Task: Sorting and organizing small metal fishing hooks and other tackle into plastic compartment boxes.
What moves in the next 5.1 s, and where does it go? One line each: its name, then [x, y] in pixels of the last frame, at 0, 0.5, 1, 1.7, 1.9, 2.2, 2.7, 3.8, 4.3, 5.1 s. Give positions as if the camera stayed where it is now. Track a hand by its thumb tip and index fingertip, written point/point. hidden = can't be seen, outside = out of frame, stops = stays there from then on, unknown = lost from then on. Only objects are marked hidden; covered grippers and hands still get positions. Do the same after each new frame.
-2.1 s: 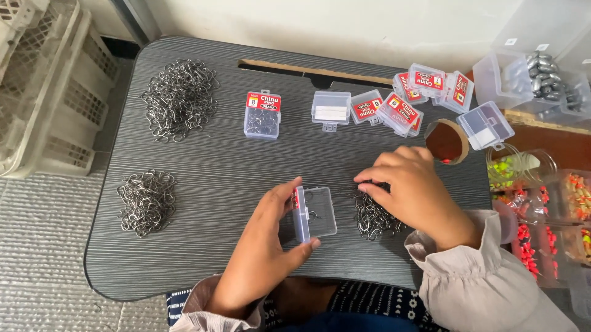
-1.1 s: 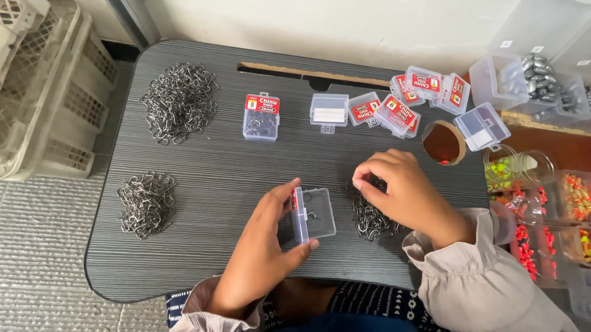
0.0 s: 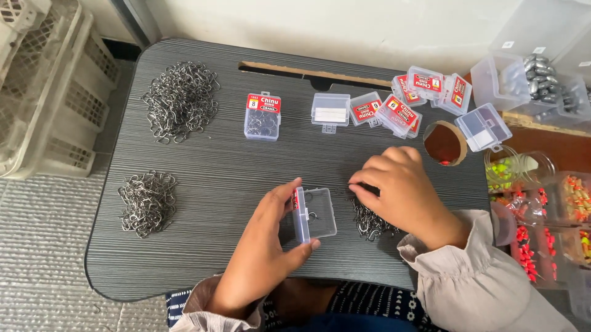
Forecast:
small metal fishing hook: [350, 186] [337, 194] hidden hidden hidden hidden hidden hidden hidden hidden
small metal fishing hook: hidden hidden hidden hidden [347, 188] [332, 201] hidden hidden hidden hidden
left hand: [314, 249]/[300, 183] [314, 249]/[300, 183] [315, 249]/[301, 183] [314, 248]/[301, 184] [316, 249]/[302, 184] [316, 250]/[302, 183] [316, 250]/[303, 184] [316, 251]/[302, 184] [316, 252]/[302, 185] [333, 252]/[293, 175]
right hand: [354, 188]/[355, 185] [345, 202]/[344, 199] [341, 204]/[331, 198] [353, 195]/[355, 188] [355, 192]/[355, 189] [340, 209]/[336, 205] [356, 188]/[354, 183] [357, 202]/[357, 198] [358, 196]/[357, 192] [361, 193]/[363, 191]

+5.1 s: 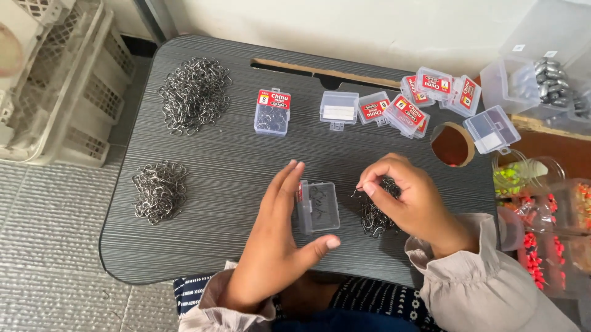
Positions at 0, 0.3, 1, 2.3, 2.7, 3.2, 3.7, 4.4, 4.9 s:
small metal fishing hook: [356, 193] [355, 198] [333, 195] hidden hidden hidden hidden hidden hidden
left hand: [338, 244]/[300, 168] [341, 218]/[339, 189] [327, 208]/[325, 203] [314, 199]/[313, 182] stops
right hand: [367, 188]/[368, 186] [369, 195]/[368, 191] [344, 197]/[341, 194] [383, 168]/[384, 163] [371, 192]/[381, 180] [372, 186]/[372, 181] [351, 200]/[349, 192] [369, 191]/[372, 186] [368, 182]/[367, 179]

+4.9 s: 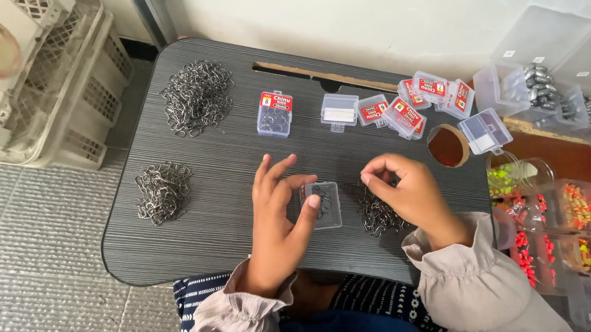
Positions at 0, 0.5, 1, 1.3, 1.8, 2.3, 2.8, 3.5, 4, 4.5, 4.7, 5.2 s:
small metal fishing hook: hidden hidden hidden hidden hidden hidden hidden hidden hidden [347, 214] [347, 216] [351, 145]
left hand: [317, 200]/[316, 180] [319, 202]/[316, 180] [319, 201]/[315, 179] [320, 202]/[316, 181] [319, 202]/[315, 181] [318, 202]/[315, 181] [320, 202]/[316, 181] [319, 203]/[316, 182] [341, 218]/[342, 206] [337, 220]/[338, 216] [336, 220]/[340, 216] [332, 212]/[328, 187]
right hand: [368, 182]/[366, 179] [347, 198]/[346, 195] [371, 185]/[370, 180] [358, 190]/[357, 186] [360, 184]/[361, 182] [372, 180]/[366, 171] [360, 189]/[359, 184] [360, 188]/[362, 186] [355, 212]/[357, 211] [368, 201]/[361, 202] [354, 224]/[352, 216] [364, 154]/[360, 147]

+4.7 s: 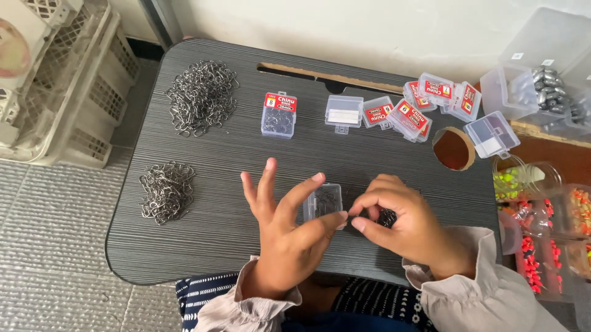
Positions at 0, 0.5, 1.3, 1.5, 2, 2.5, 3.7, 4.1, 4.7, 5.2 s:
small metal fishing hook: [351, 218] [356, 146] stops
small metal fishing hook: hidden hidden hidden hidden hidden hidden [360, 205] [349, 205] [339, 207] [347, 195]
left hand: [340, 222]/[344, 218] [336, 213]/[332, 189] [320, 205]/[320, 184] [317, 206]/[320, 186] [313, 206]/[319, 185] [315, 207]/[321, 187] [348, 214]/[338, 205] [340, 210]/[337, 207] [328, 212]/[327, 210] [320, 209]/[322, 190]
right hand: [357, 226]/[356, 218] [368, 155]/[364, 148] [355, 189]/[355, 186] [366, 190]/[366, 186] [350, 200]/[350, 196] [379, 187]/[378, 182] [373, 196]/[369, 194] [358, 201]/[354, 199] [348, 211]/[348, 199] [354, 199]/[355, 195]

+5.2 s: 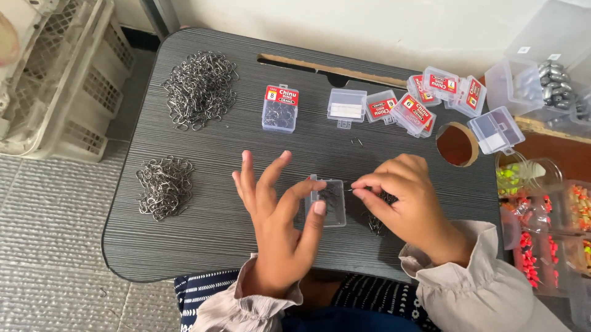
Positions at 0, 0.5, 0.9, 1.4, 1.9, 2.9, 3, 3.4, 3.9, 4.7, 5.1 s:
small tangle of metal fishing hooks: hidden hidden hidden hidden hidden [360, 199] [359, 202] [354, 217] [337, 203] [351, 189] [348, 193]
left hand: [322, 205]/[324, 186] [325, 206]/[325, 187] [326, 206]/[323, 187] [325, 206]/[323, 186] [325, 207]/[323, 188] [348, 213]/[343, 201] [353, 215]/[346, 198] [347, 211]/[343, 206] [337, 210]/[335, 207] stops
right hand: [356, 195]/[357, 191] [383, 192]/[382, 186] [373, 194]/[377, 192] [380, 197]/[378, 185] [380, 185]/[381, 178] [379, 201]/[376, 197] [379, 204]/[377, 199] [370, 214]/[368, 212] [352, 207]/[346, 200] [358, 205]/[355, 201] [352, 212]/[346, 201]

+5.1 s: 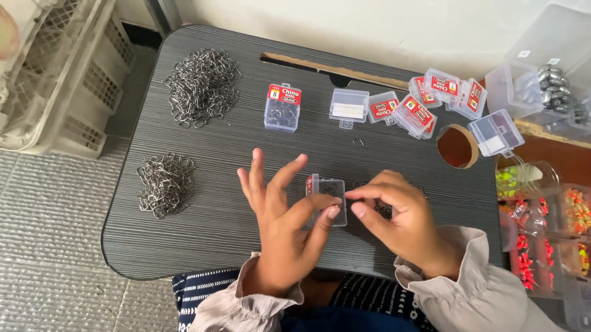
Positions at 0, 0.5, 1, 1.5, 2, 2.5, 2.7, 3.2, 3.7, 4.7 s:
left hand: [338, 208]/[337, 204] [328, 206]/[329, 190] [318, 202]/[322, 189] [320, 200]/[321, 188] [320, 201]/[322, 187] [320, 200]/[321, 186] [321, 201]/[321, 183] [325, 199]/[320, 167] [327, 200]/[322, 170] [328, 200]/[325, 170]
right hand: [355, 211]/[349, 199] [355, 207]/[355, 197] [376, 179]/[376, 175] [363, 198]/[368, 195] [351, 200]/[354, 196] [370, 185]/[372, 180] [369, 184]/[371, 182] [376, 181]/[375, 181] [372, 185]/[368, 180] [401, 208]/[396, 204]

